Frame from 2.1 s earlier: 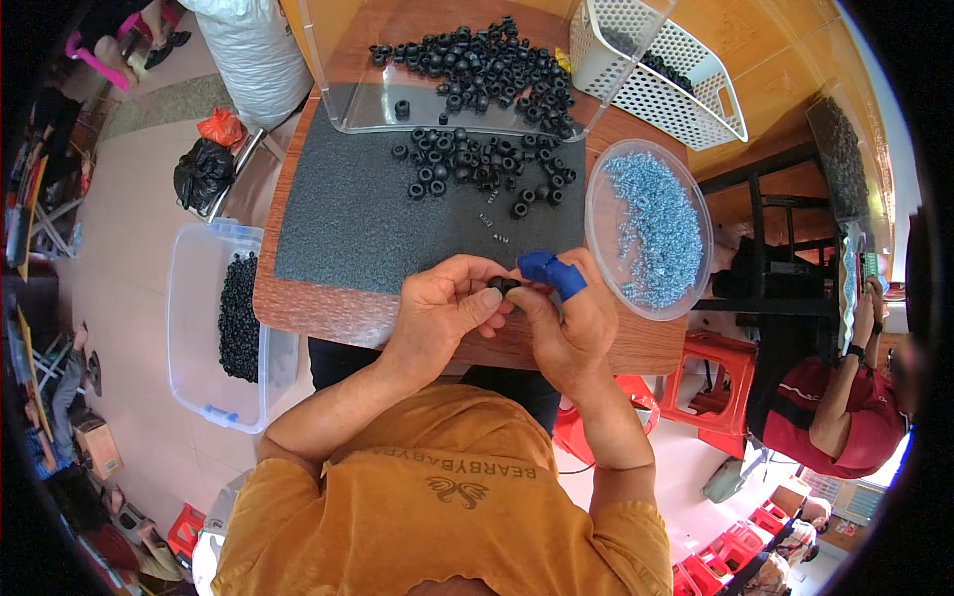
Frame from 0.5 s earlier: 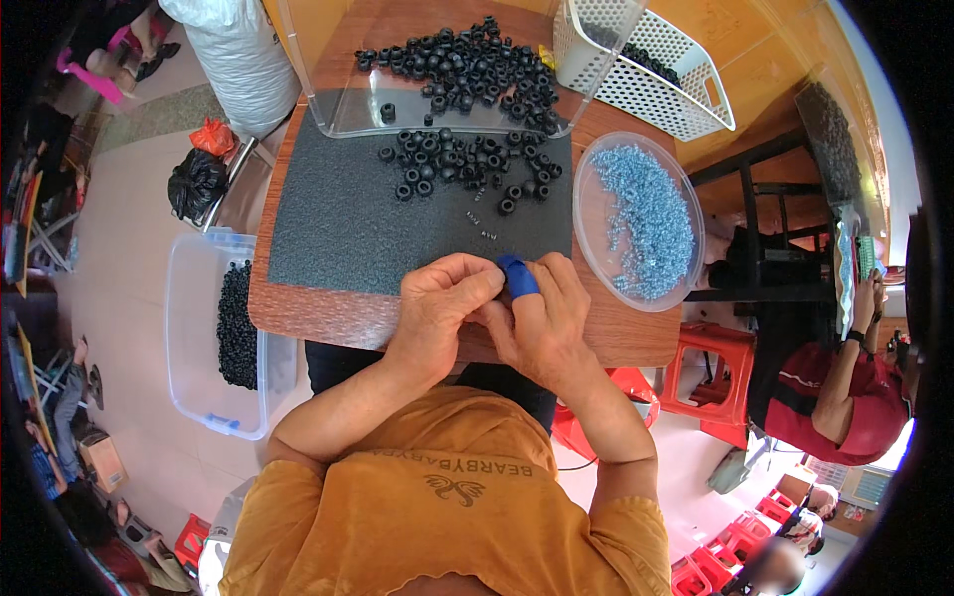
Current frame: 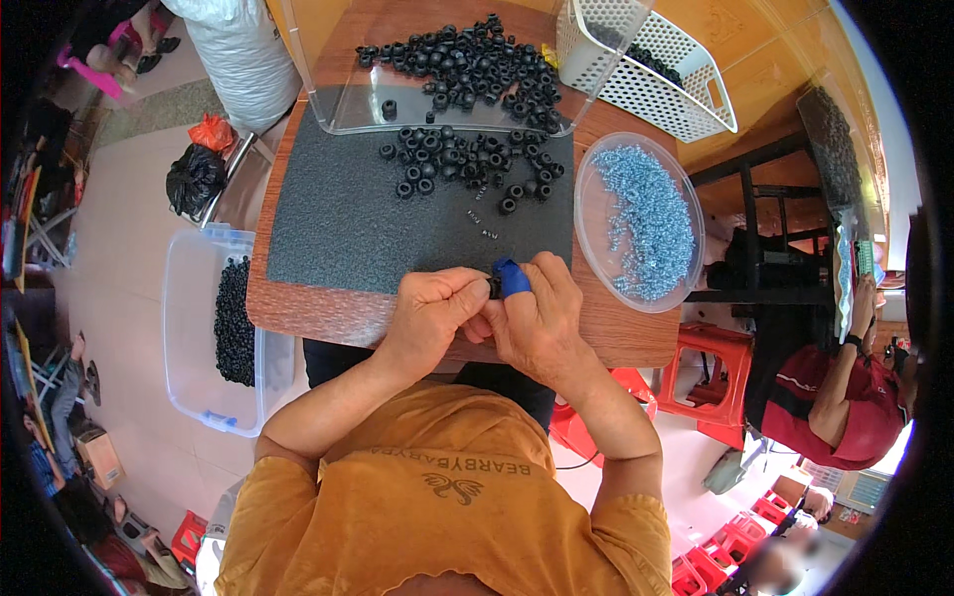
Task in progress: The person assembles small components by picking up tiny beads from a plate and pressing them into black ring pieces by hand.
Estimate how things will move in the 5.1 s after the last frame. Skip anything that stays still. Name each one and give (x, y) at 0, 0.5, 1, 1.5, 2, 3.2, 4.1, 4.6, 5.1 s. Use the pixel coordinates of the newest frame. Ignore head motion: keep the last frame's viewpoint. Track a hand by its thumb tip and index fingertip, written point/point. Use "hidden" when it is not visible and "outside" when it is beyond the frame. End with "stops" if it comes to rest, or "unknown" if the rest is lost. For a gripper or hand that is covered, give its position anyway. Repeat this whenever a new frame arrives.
black plastic ring assembly: (493, 288) (491, 281) (504, 273) (499, 283) (486, 283) (491, 259) stops
left hand: (485, 284)/(499, 293) (489, 286)/(494, 296) (496, 272)/(504, 276) (497, 288)/(490, 281) (488, 282)/(485, 281) (481, 257)/(488, 259) (481, 256)/(492, 262) (483, 272)/(495, 250) (483, 271)/(493, 254)
right hand: (494, 298)/(505, 274) (501, 320)/(513, 307) (504, 289)/(519, 272) (506, 302)/(522, 289) (500, 311)/(513, 311) (506, 270)/(515, 265) (503, 267)/(506, 262) stops

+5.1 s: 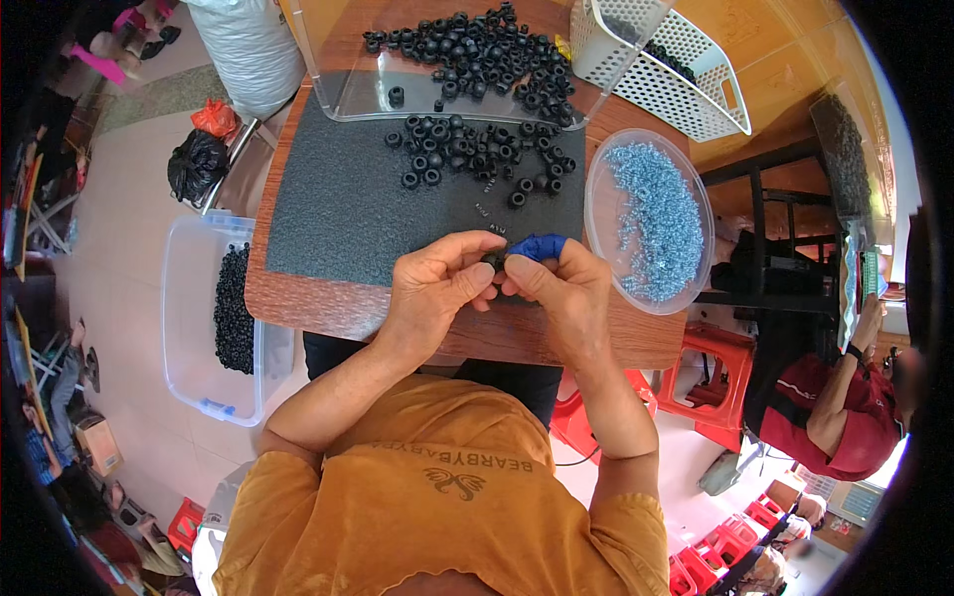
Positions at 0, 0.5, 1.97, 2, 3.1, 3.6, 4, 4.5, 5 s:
left hand: (490, 267)/(501, 249) (489, 268)/(502, 252) (497, 267)/(503, 257) (498, 267)/(503, 257) (500, 267)/(502, 265) (492, 270)/(503, 281) (486, 264)/(499, 286) stops
right hand: (515, 262)/(514, 262) (512, 268)/(513, 269) (516, 274)/(521, 263) (517, 274)/(522, 263) (496, 292)/(521, 291) (500, 287)/(526, 291) (497, 294)/(520, 299) (495, 305)/(516, 305) (489, 292)/(513, 296)

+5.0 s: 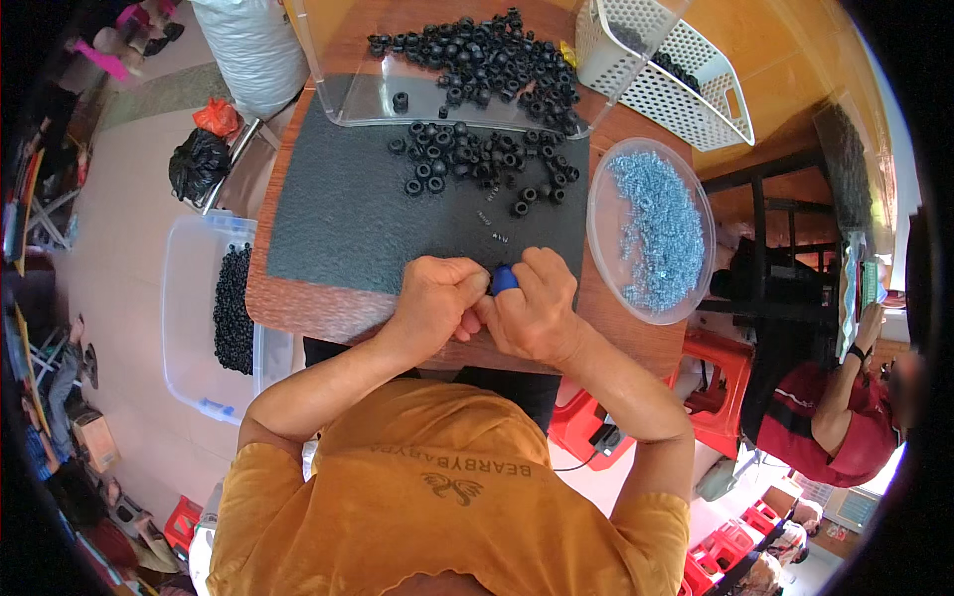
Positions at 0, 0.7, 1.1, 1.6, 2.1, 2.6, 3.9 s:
black plastic ring piece: (519, 209) (519, 209) (519, 209) (500, 225) (481, 242) (461, 261) (462, 266)
left hand: (486, 277)/(494, 294) (482, 271)/(490, 287) (488, 227)/(492, 210) (516, 223)/(525, 223) (452, 245)/(451, 239) (460, 261)/(465, 247) (457, 267)/(463, 253)
right hand: (489, 301)/(514, 307) (492, 292)/(518, 300) (684, 81)/(704, 93) (663, 136)/(675, 136) (526, 254)/(537, 244) (502, 261)/(516, 244) (496, 194)/(508, 192)

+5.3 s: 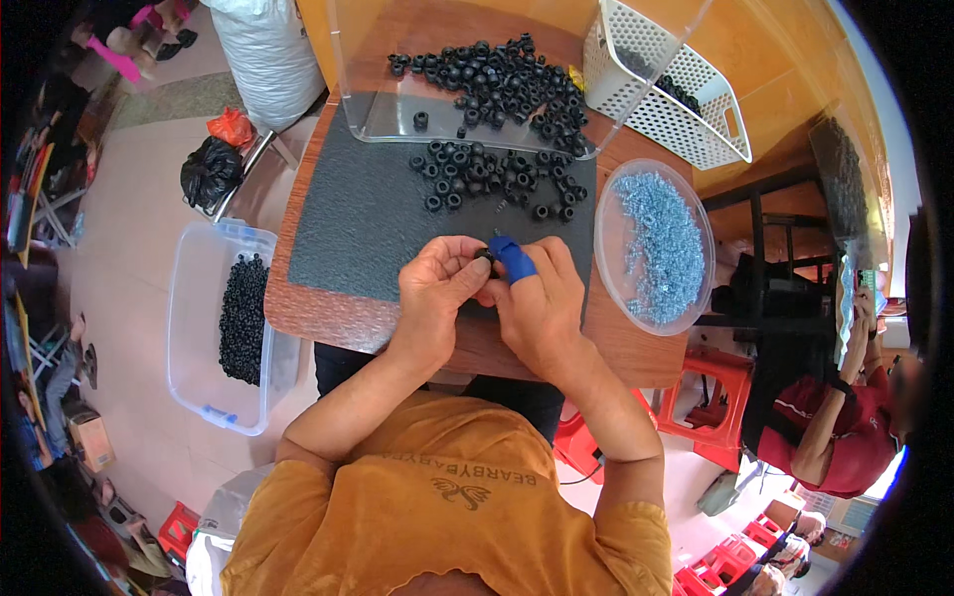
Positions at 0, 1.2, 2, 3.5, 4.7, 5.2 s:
black plastic ring piece: (484, 258) (500, 285) (508, 296) (517, 301) (523, 297) (522, 293)
small black plastic plug: (496, 265) (520, 286) (521, 292) (527, 298) hidden hidden
left hand: (483, 260)/(482, 246) (498, 291)/(503, 271) (506, 300)/(517, 283) (519, 306)/(525, 293) (515, 299)/(519, 294) (510, 289)/(515, 289)
right hand: (492, 284)/(502, 255) (531, 289)/(541, 262) (533, 294)/(538, 273) (536, 301)/(544, 279) (534, 303)/(535, 285) (508, 318)/(531, 288)

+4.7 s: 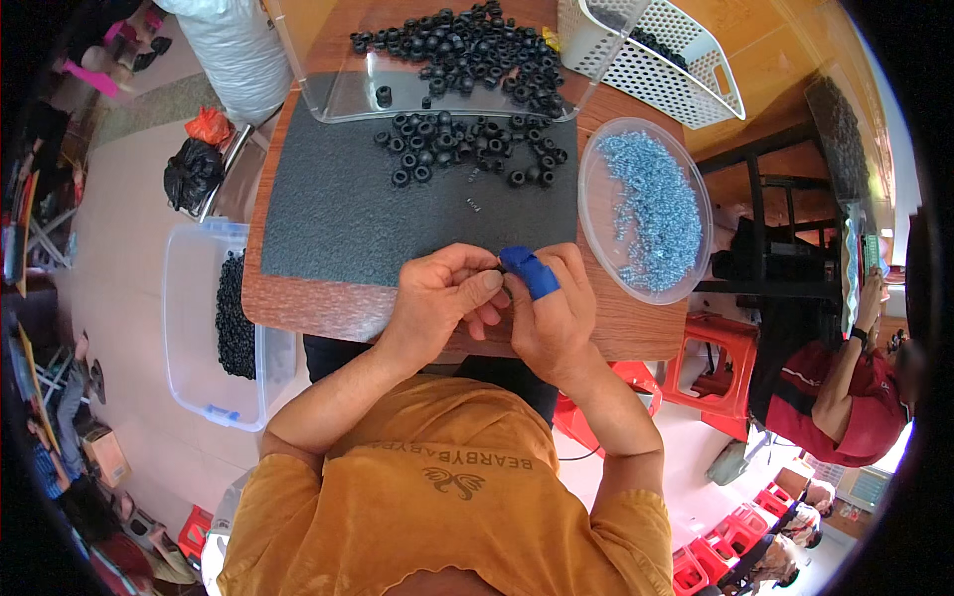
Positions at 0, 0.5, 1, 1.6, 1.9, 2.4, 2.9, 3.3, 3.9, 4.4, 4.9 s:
left hand: (495, 274)/(500, 268) (488, 264)/(494, 263) (486, 262)/(498, 268) (490, 273)/(495, 279) (491, 277)/(493, 285) (495, 273)/(501, 292) (490, 279)/(488, 311) (488, 264)/(494, 285) (481, 263)/(472, 280) (483, 255)/(487, 260) (488, 240)/(496, 245)
right hand: (515, 277)/(513, 258) (489, 295)/(510, 261) (493, 291)/(519, 290) (503, 303)/(519, 299) (504, 312)/(519, 302) (500, 288)/(527, 289) (495, 296)/(525, 302) (485, 296)/(526, 291) (489, 291)/(511, 289) (489, 278)/(513, 278) (488, 265)/(516, 270)

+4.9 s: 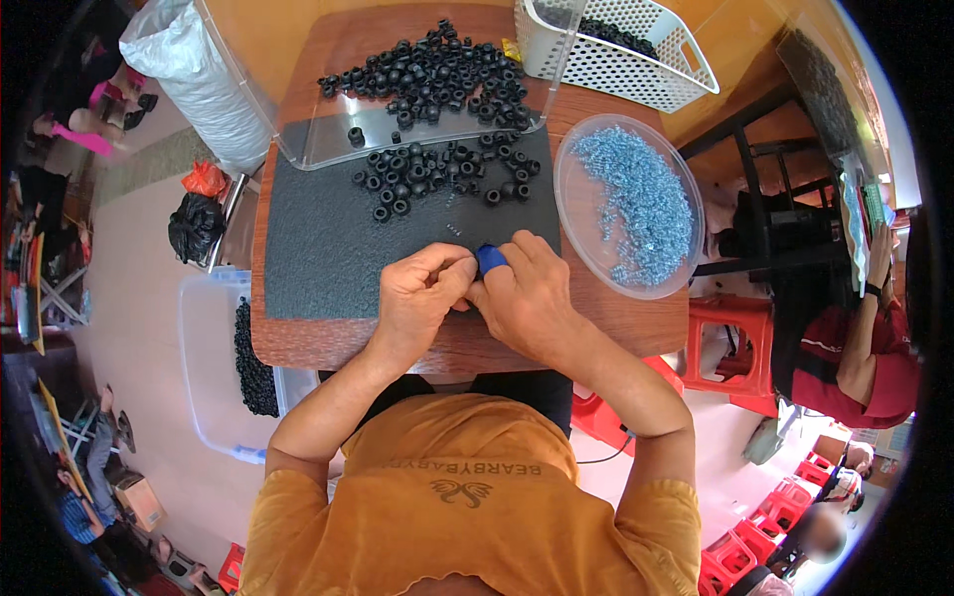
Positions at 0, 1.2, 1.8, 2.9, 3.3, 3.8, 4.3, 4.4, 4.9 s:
left hand: (471, 262)/(479, 265) (469, 281)/(467, 258) stops
right hand: (475, 285)/(500, 286) (480, 272)/(479, 264) (477, 277)/(482, 272) (485, 276)/(488, 265) stops

